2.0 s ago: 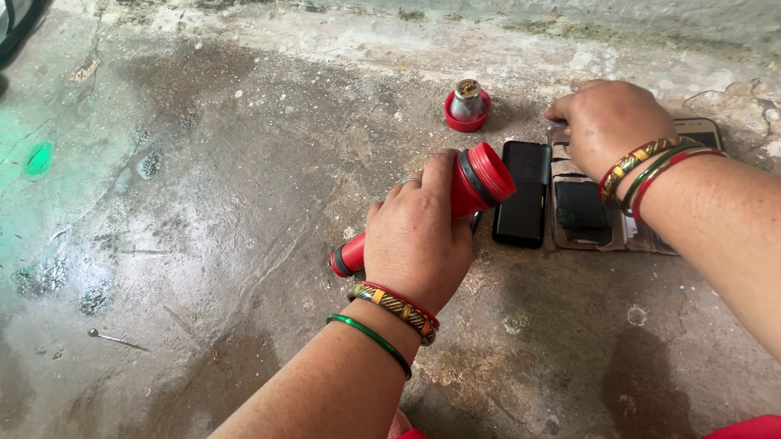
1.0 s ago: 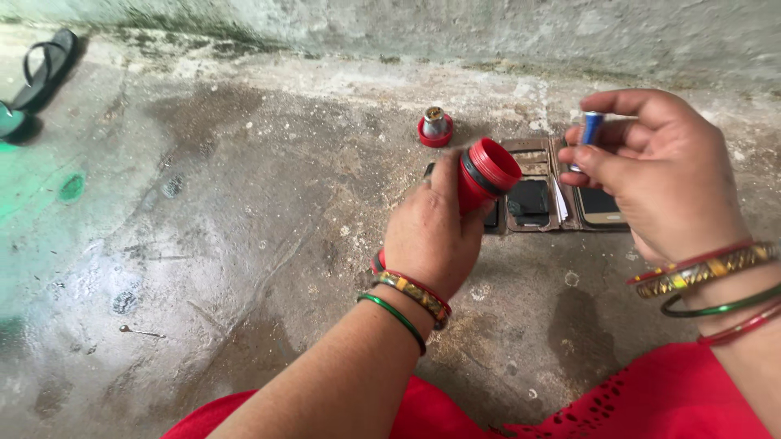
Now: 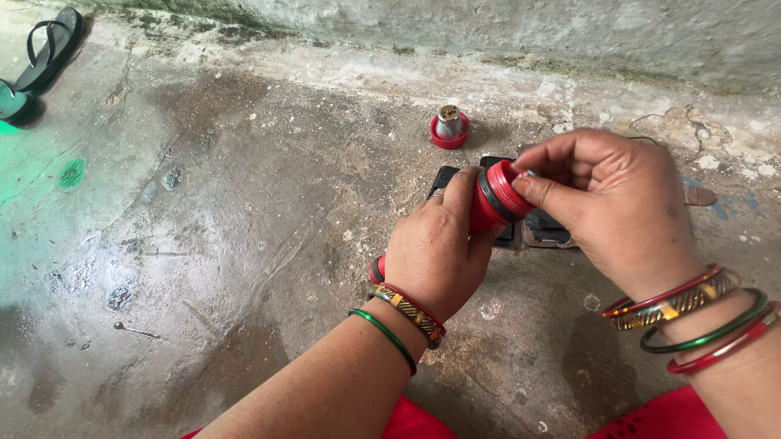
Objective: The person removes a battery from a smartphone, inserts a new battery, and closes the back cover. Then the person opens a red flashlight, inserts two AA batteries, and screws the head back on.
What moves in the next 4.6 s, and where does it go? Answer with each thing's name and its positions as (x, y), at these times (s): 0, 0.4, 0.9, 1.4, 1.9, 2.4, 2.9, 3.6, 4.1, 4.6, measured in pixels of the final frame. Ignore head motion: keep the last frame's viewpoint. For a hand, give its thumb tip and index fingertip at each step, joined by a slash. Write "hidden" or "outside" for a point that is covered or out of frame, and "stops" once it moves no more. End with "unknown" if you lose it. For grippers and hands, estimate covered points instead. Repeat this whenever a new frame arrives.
red flashlight body: (482, 207) (486, 213) (489, 218) (485, 217) (485, 221) (485, 217) (488, 222) (479, 208) (474, 205) (491, 214)
left hand: (497, 227)/(476, 172) (499, 234)/(482, 172) (489, 240)/(486, 178) (491, 240)/(485, 176) (493, 246)/(487, 181) (500, 241)/(487, 175) (506, 252)/(492, 171) (491, 246)/(480, 174) (485, 241)/(476, 170) (500, 249)/(490, 173)
right hand: (519, 181)/(517, 164) (524, 192)/(524, 178) (525, 202)/(525, 183) (526, 207)/(517, 188) (528, 223)/(514, 205) (526, 202)/(519, 180) (532, 221)/(493, 212) (533, 209)/(525, 190) (523, 191)/(520, 170) (525, 201)/(539, 159)

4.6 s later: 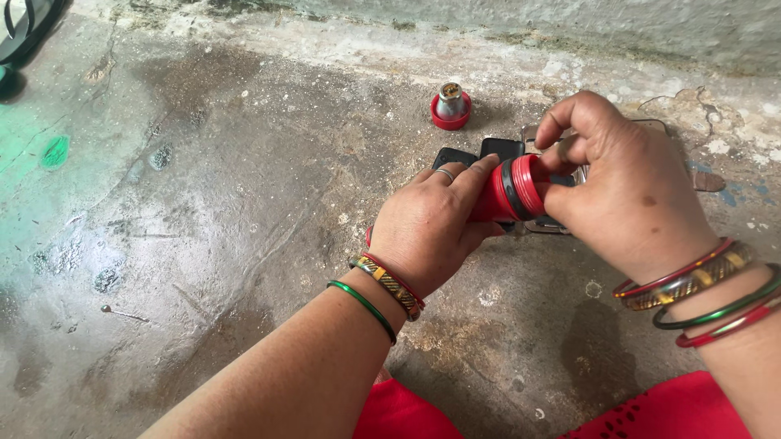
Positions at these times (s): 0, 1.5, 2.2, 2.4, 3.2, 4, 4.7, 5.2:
red flashlight body: (492, 198) (477, 190) (472, 180) (466, 174) (419, 147) (411, 151) (419, 148) (423, 146)
left hand: (500, 234)/(492, 155) (493, 219)/(472, 156) (487, 206)/(457, 132) (470, 196)/(444, 128) (444, 160)/(390, 118) (438, 161)/(390, 129) (442, 160)/(399, 132) (445, 159)/(405, 132)
right hand: (527, 184)/(543, 141) (521, 181)/(490, 110) (596, 112)/(559, 87) (544, 156)/(541, 114) (542, 168)/(575, 86) (469, 182)/(484, 96) (446, 142)/(452, 66) (446, 130)/(449, 90)

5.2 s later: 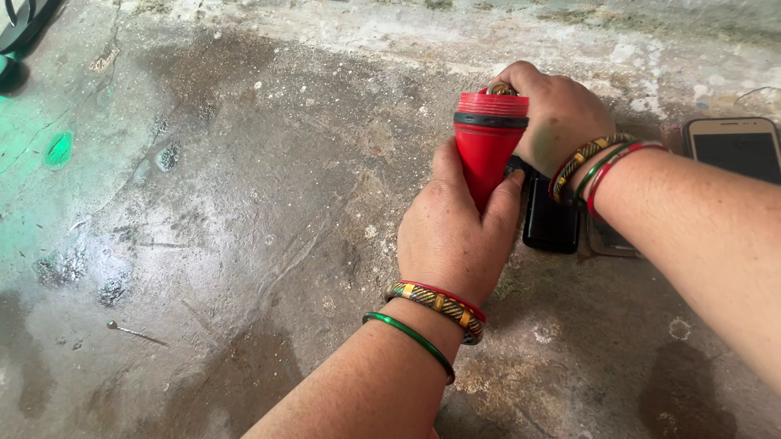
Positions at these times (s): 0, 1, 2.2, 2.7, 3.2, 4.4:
red flashlight body: (484, 159) (539, 187) (559, 225) (576, 239) stops
red flashlight head with silver reflector: (502, 93) (764, 222) (674, 192) (658, 227) (662, 239) (647, 219)
left hand: (514, 176)/(460, 141) (555, 226)/(503, 138) (582, 252)/(548, 190) (596, 272)/(570, 197) (593, 276)/(574, 194) (599, 275)/(569, 199)
right hand: (500, 133)/(504, 86) (731, 241)/(723, 166) (638, 227)/(638, 141) (637, 270)/(608, 195) (646, 278)/(621, 206) (630, 242)/(601, 176)

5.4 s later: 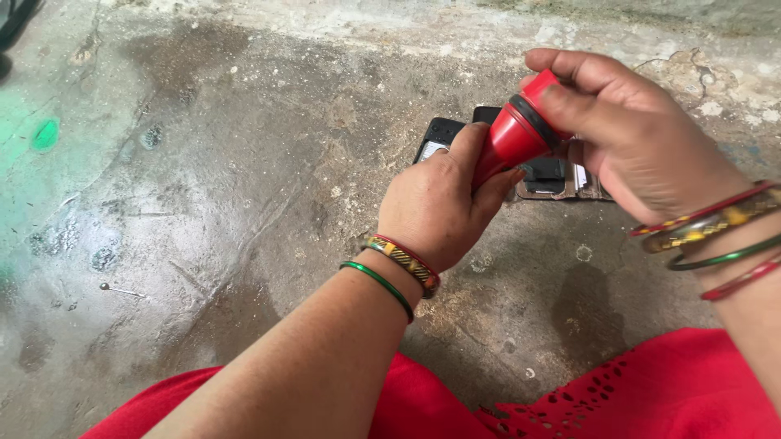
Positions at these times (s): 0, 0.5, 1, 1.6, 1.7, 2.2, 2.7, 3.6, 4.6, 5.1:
red flashlight body: (504, 146) (504, 145) (523, 152) (513, 132) (513, 138) (528, 142) (519, 138) (516, 142) (529, 164) (525, 161)
red flashlight head with silver reflector: (548, 101) (544, 101) (554, 96) (545, 77) (550, 87) (564, 87) (550, 84) (542, 87) (570, 99) (554, 97)
left hand: (521, 175)/(488, 139) (519, 171)/(484, 143) (532, 170)/(523, 159) (532, 157)/(494, 144) (530, 164)/(491, 149) (546, 160)/(511, 153) (536, 154)/(502, 150) (535, 159)/(498, 150) (536, 216)/(536, 171) (530, 216)/(534, 174)
right hand: (559, 95)/(534, 65) (562, 91)/(524, 71) (551, 93)/(536, 38) (546, 80)/(533, 68) (540, 91)/(534, 87) (551, 68)/(544, 66) (595, 49)/(550, 51) (573, 61)/(538, 75) (607, 61)/(547, 54) (568, 97)/(526, 62)

